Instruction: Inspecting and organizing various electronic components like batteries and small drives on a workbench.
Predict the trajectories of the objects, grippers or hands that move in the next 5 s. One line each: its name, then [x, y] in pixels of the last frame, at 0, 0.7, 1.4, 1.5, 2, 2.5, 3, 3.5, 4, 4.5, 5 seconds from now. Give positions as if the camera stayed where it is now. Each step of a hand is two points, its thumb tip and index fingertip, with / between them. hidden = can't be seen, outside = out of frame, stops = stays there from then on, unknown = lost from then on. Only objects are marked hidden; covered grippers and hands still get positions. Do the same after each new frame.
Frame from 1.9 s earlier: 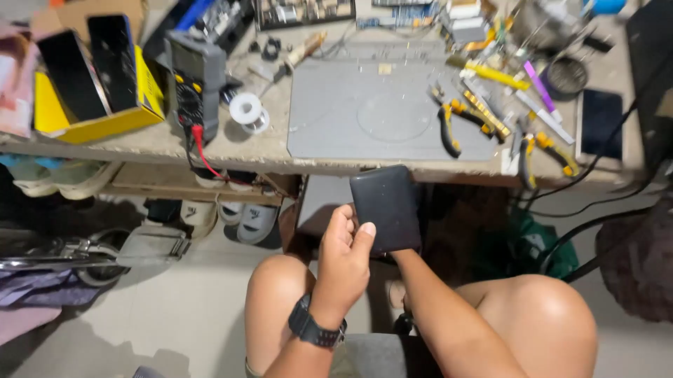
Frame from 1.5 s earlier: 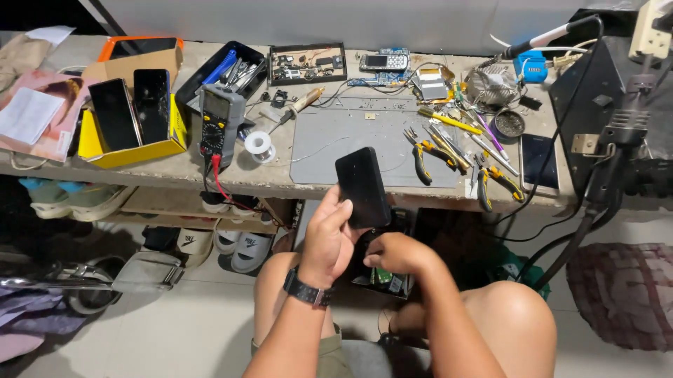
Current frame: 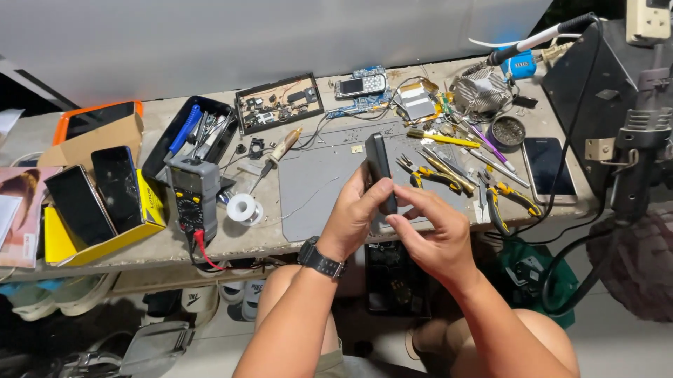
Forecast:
portable hard drive with blue label in black case: [380, 171] [339, 180] [359, 197] [367, 206] [367, 214] [383, 200] [369, 205] [361, 204] [346, 202] [344, 198] [350, 197]
black plastic drive case cover: [385, 170] [346, 178] [367, 199] [373, 208] [371, 218] [385, 203] [382, 205] [368, 202] [354, 199] [353, 194] [361, 191]
left hand: [387, 178]/[386, 160] [325, 178]/[359, 165] [350, 201]/[369, 191] [355, 208]/[376, 201] [348, 207]/[374, 200] [354, 204]/[374, 188] [360, 236]/[362, 194] [363, 241]/[356, 184] [378, 234]/[352, 174] [368, 217]/[338, 169] [373, 225]/[350, 171]
right hand: [391, 214]/[395, 191] [397, 192]/[394, 183] [373, 204]/[387, 160] [378, 200]/[392, 157] [372, 214]/[392, 161] [375, 214]/[403, 158] [374, 218]/[394, 167] [374, 218]/[387, 167] [371, 215]/[362, 193] [370, 213]/[364, 198] [376, 208]/[372, 191]

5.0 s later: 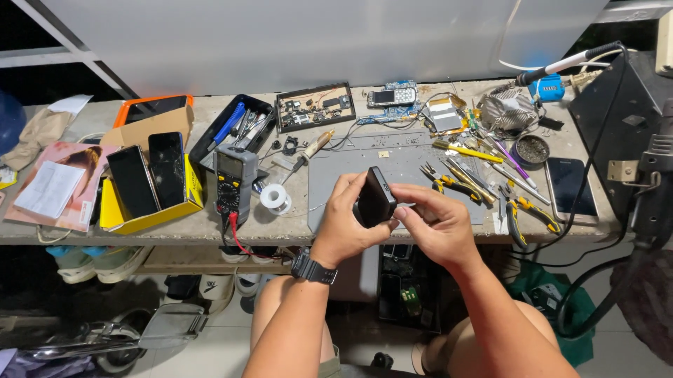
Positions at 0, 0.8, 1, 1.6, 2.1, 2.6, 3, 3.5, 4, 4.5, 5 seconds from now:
portable hard drive with blue label in black case: [373, 197] [372, 201] [373, 201] [372, 195] [370, 191] [367, 193] [365, 191] [351, 186] [347, 190] [339, 191] [334, 189]
black plastic drive case cover: [385, 192] [385, 197] [384, 199] [382, 191] [377, 187] [374, 189] [373, 187] [365, 196] [382, 177] [396, 174] [388, 185]
left hand: [393, 226]/[375, 173] [389, 229]/[375, 169] [390, 228]/[377, 168] [387, 217]/[367, 166] [386, 214]/[367, 169] [384, 217]/[364, 162] [388, 209]/[361, 162] [357, 183]/[337, 154] [325, 174]/[338, 148] [310, 173]/[335, 151] [302, 172]/[332, 151]
right hand: [398, 210]/[395, 193] [399, 216]/[393, 204] [397, 222]/[390, 192] [404, 209]/[387, 194] [397, 208]/[387, 184] [395, 216]/[379, 183] [400, 209]/[384, 172] [378, 214]/[370, 177] [402, 195]/[393, 174] [424, 181]/[418, 161] [416, 179]/[406, 168]

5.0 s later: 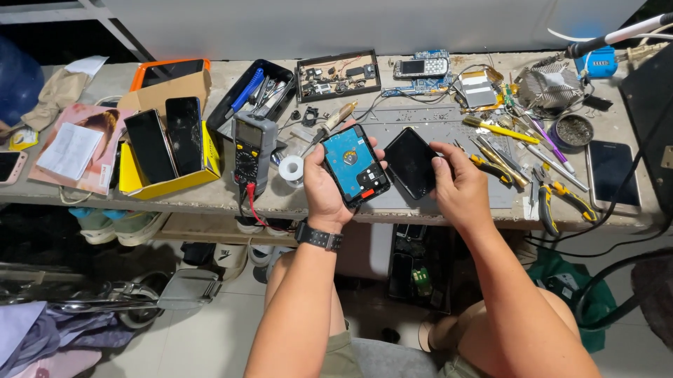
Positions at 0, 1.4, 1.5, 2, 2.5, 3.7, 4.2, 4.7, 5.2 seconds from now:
portable hard drive with blue label in black case: [353, 164] [322, 166] [327, 167] [344, 172] [391, 184] [391, 178] [389, 180] [386, 184] [384, 184]
black plastic drive case cover: [411, 163] [401, 153] [405, 143] [404, 147] [420, 156] stops
left hand: [321, 144]/[353, 124] [279, 149]/[319, 119] [282, 150]/[325, 121] [325, 175]/[350, 132] [397, 221]/[401, 151] [352, 146]/[385, 148] [351, 157]/[369, 169] [347, 158]/[364, 170] [349, 154]/[368, 162]
right hand: [441, 157]/[431, 145] [430, 164]/[428, 163] [431, 165]/[430, 164] [432, 171]/[430, 172] [420, 193]/[414, 193] [421, 187]/[420, 168] [420, 185]/[413, 175] [418, 187]/[410, 177] [416, 187]/[405, 177]

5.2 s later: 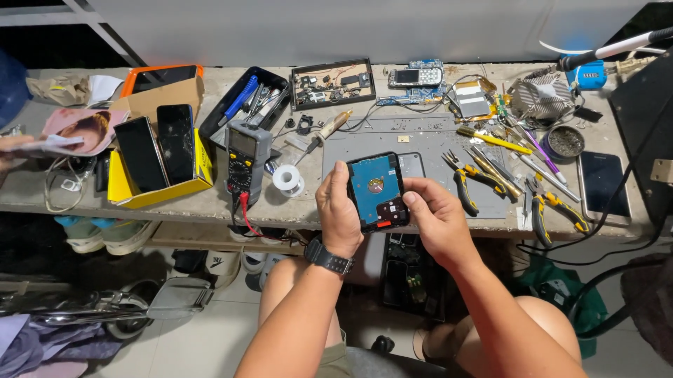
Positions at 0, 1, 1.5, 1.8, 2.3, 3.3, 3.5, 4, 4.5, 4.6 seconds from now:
portable hard drive with blue label in black case: [377, 192] [379, 178] [381, 179] [382, 179] [329, 162] [322, 177] [325, 176] [348, 167] [387, 166] [389, 166]
black plastic drive case cover: [411, 165] [411, 165] [411, 165] [411, 165] [391, 175] [399, 139] [390, 164] [388, 163] hidden hidden
left hand: [342, 162]/[361, 171] [366, 164]/[371, 162] [370, 165]/[374, 166] [367, 166]/[375, 168] [310, 158]/[312, 157] [300, 168]/[305, 171] [307, 168]/[311, 169] [341, 160]/[325, 154] [379, 165]/[364, 160] [381, 165]/[367, 160]
right hand: [409, 195]/[398, 185] [406, 191]/[404, 175] [403, 194]/[404, 175] [405, 193]/[406, 175] [418, 178]/[412, 170] [420, 140]/[414, 131] [409, 146]/[403, 142] [402, 173]/[392, 159] [427, 177]/[428, 155] [430, 176]/[431, 155]

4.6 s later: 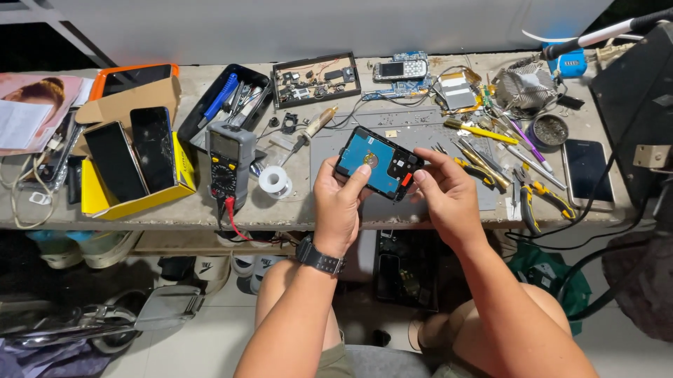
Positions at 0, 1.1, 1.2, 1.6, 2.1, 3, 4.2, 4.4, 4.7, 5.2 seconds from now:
portable hard drive with blue label in black case: [379, 163] [378, 163] [378, 163] [379, 162] [380, 161] [383, 158] [383, 170] [379, 166] [359, 162] [364, 161]
left hand: [370, 163]/[355, 158] [360, 167]/[349, 157] [361, 167]/[349, 157] [364, 164]/[351, 155] [366, 165]/[353, 153] [363, 177]/[347, 145] [373, 174]/[358, 142] [362, 170]/[347, 143] [338, 159]/[323, 144] [343, 162]/[326, 146]
right hand: [420, 172]/[420, 150] [418, 170]/[421, 148] [418, 171]/[421, 149] [419, 171]/[420, 149] [420, 170]/[422, 149] [423, 168]/[425, 149] [396, 184]/[399, 168] [395, 184]/[400, 166] [400, 184]/[399, 161] [404, 180]/[405, 157]

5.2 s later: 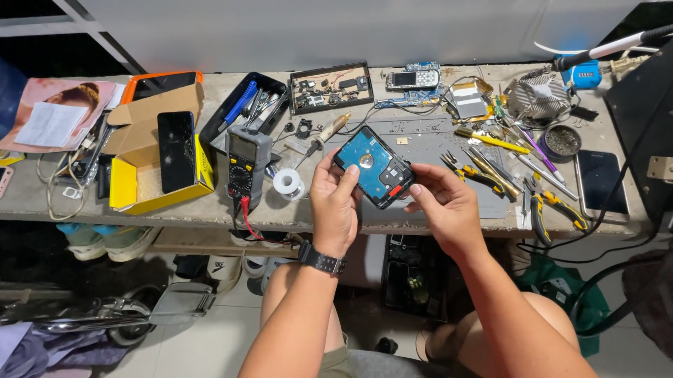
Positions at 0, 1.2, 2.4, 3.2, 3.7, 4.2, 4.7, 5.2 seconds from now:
portable hard drive with blue label in black case: [374, 167] [352, 174] [365, 180] [365, 179] [371, 178] [385, 176] stops
thin silver metal tool: [548, 177] [532, 166] [497, 140] [507, 143] [546, 176] hidden hidden hidden
left hand: [354, 167]/[338, 151] [346, 165]/[357, 152] [350, 170]/[369, 156] [348, 167]/[370, 154] [353, 166]/[378, 153] [364, 163]/[389, 150] stops
right hand: [414, 186]/[415, 164] [539, 170]/[533, 158] [505, 156]/[498, 141] [524, 162]/[510, 146] [512, 209]/[518, 205] [529, 197]/[534, 186] [489, 151]/[494, 153] [488, 144]/[489, 150]

